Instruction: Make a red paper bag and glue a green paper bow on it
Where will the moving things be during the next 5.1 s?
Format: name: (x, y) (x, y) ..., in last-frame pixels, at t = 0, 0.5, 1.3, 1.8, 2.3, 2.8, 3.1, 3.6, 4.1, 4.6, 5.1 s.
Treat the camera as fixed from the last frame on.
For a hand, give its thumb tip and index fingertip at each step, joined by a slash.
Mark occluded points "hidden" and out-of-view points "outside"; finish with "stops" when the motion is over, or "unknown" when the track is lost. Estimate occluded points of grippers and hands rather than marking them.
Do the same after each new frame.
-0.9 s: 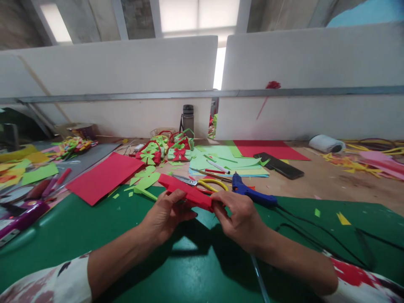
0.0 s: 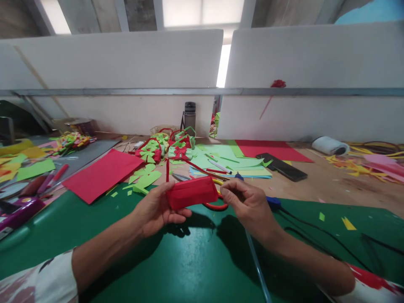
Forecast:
red paper bag with handles: (192, 193) (192, 194) (199, 189) stops
left hand: (176, 184)/(189, 187) (177, 186)/(191, 187) (180, 192)/(177, 193) (180, 195)/(177, 194) (181, 195)/(175, 197) (181, 193)/(174, 199) (181, 192)/(174, 196) (183, 197)/(177, 200) (183, 199)/(175, 201) (183, 198)/(174, 198) (182, 195)/(174, 199)
right hand: (220, 188)/(219, 194) (215, 196)/(211, 198) (219, 191)/(224, 201) (217, 192)/(222, 203) (216, 195)/(217, 203) (220, 192)/(226, 206) (218, 193)/(223, 208) (219, 194)/(224, 208) (219, 194)/(221, 204) (218, 194)/(220, 205) (216, 195)/(222, 205)

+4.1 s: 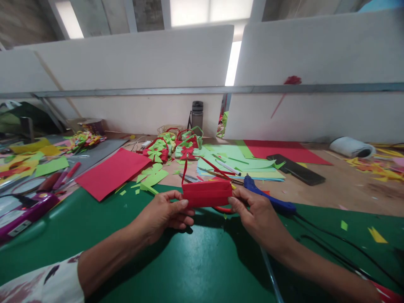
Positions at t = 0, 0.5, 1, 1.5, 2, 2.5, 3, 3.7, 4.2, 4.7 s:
left hand: (192, 201)/(183, 202) (191, 200)/(182, 200) (190, 196)/(182, 200) (190, 198)/(181, 200) (193, 200)/(186, 197) (190, 198)/(184, 198) (189, 200)/(179, 199) (186, 196)/(182, 198) (183, 197)/(178, 201) (185, 193)/(184, 196)
right hand: (230, 197)/(231, 207) (228, 197)/(230, 208) (226, 198)/(232, 208) (223, 199)/(229, 206) (225, 200)/(226, 201) (224, 198)/(230, 205) (223, 199)/(232, 206) (221, 202)/(226, 207) (226, 213)/(226, 212) (233, 203)/(235, 209)

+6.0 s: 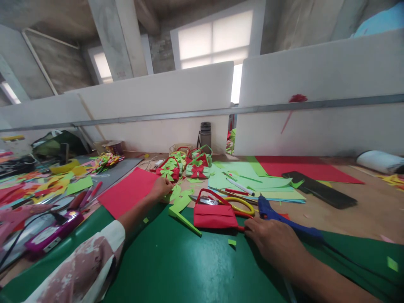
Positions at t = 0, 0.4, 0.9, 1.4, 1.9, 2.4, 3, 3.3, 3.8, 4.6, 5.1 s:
red paper bag with handles: (215, 216) (215, 216) (215, 216) (215, 216) (215, 216) (215, 216) (215, 216) (215, 216) (215, 216) (230, 208) (247, 221)
green paper bow: (175, 193) (179, 191) (194, 200) (237, 273) (239, 266) (245, 255) (238, 250) (226, 232) (225, 231) (222, 231) (221, 224)
scissors with red and yellow handles: (219, 203) (219, 203) (219, 203) (219, 203) (219, 203) (219, 203) (219, 203) (219, 203) (227, 203) (251, 196) (270, 196)
left hand: (175, 188)/(173, 186) (180, 189)/(178, 188) (196, 196)/(198, 178) (237, 259)/(243, 219) (225, 249)/(226, 230) (238, 263)/(240, 241) (241, 258)/(240, 255) (231, 240)/(226, 235) (228, 235)/(223, 234) (227, 234)/(222, 237) (224, 226)/(220, 232)
right hand: (249, 229)/(250, 234) (248, 228)/(249, 234) (247, 223)/(243, 223) (245, 255)/(235, 225) (246, 253)/(241, 229) (252, 243)/(250, 219) (251, 248)/(248, 223) (264, 214)/(259, 205) (237, 220)/(228, 209) (269, 201)/(256, 181) (266, 216)/(266, 205)

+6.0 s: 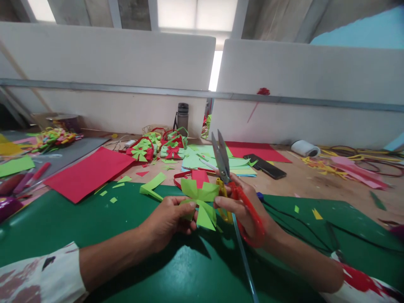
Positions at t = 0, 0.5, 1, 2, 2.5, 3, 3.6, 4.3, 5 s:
green paper bow: (199, 200) (200, 204) (198, 205) (183, 183) (184, 185) stops
scissors with red and yellow handles: (227, 182) (228, 182) (226, 185) (227, 205) (226, 207) stops
left hand: (201, 204)/(198, 211) (202, 203)/(202, 209) (201, 203)/(201, 203) (186, 181)/(184, 184) (185, 181)/(185, 183) (185, 182)/(182, 186) (186, 184)/(183, 187) unknown
right hand: (214, 198)/(214, 175) (216, 201)/(214, 183) (213, 199)/(212, 181) (227, 222)/(220, 198) stops

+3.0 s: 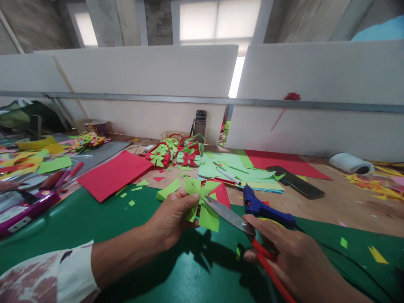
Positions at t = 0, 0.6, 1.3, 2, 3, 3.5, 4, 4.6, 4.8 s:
scissors with red and yellow handles: (249, 230) (249, 229) (248, 229) (248, 230) (250, 230) (255, 220) (250, 229) stops
right hand: (247, 247)/(242, 219) (247, 245)/(241, 218) (247, 246)/(242, 218) (248, 249)/(243, 220) (248, 245)/(243, 218) (253, 234)/(246, 211) (249, 243)/(243, 217) (249, 244)/(244, 216) (252, 246)/(246, 217)

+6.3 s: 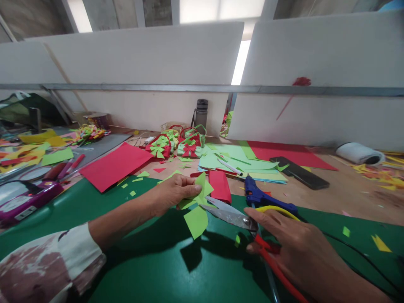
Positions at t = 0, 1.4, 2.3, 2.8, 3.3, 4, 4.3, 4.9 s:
left hand: (208, 188)/(199, 199) (205, 193)/(189, 201) (204, 191)/(194, 201) (203, 195)/(200, 192) stops

